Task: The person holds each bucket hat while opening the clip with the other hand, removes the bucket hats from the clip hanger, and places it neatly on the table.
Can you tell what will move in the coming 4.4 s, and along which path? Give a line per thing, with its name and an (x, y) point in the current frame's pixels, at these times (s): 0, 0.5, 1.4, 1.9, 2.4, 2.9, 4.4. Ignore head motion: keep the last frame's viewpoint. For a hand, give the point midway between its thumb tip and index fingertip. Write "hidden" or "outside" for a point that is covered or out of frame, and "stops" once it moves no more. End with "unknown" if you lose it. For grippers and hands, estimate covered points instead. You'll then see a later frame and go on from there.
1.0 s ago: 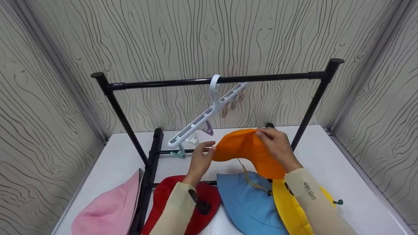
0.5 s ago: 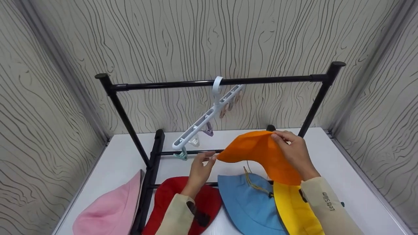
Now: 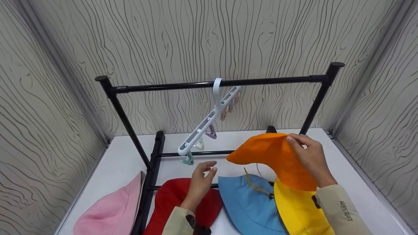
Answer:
orange bucket hat: (278, 155) (294, 157) (318, 164) (325, 166) (328, 169) (330, 173) (327, 178)
left hand: (221, 170) (220, 175) (220, 180) (219, 182) (219, 185) (217, 188) (215, 190)
right hand: (293, 142) (313, 145) (345, 153) (355, 156) (360, 160) (366, 167) (356, 200)

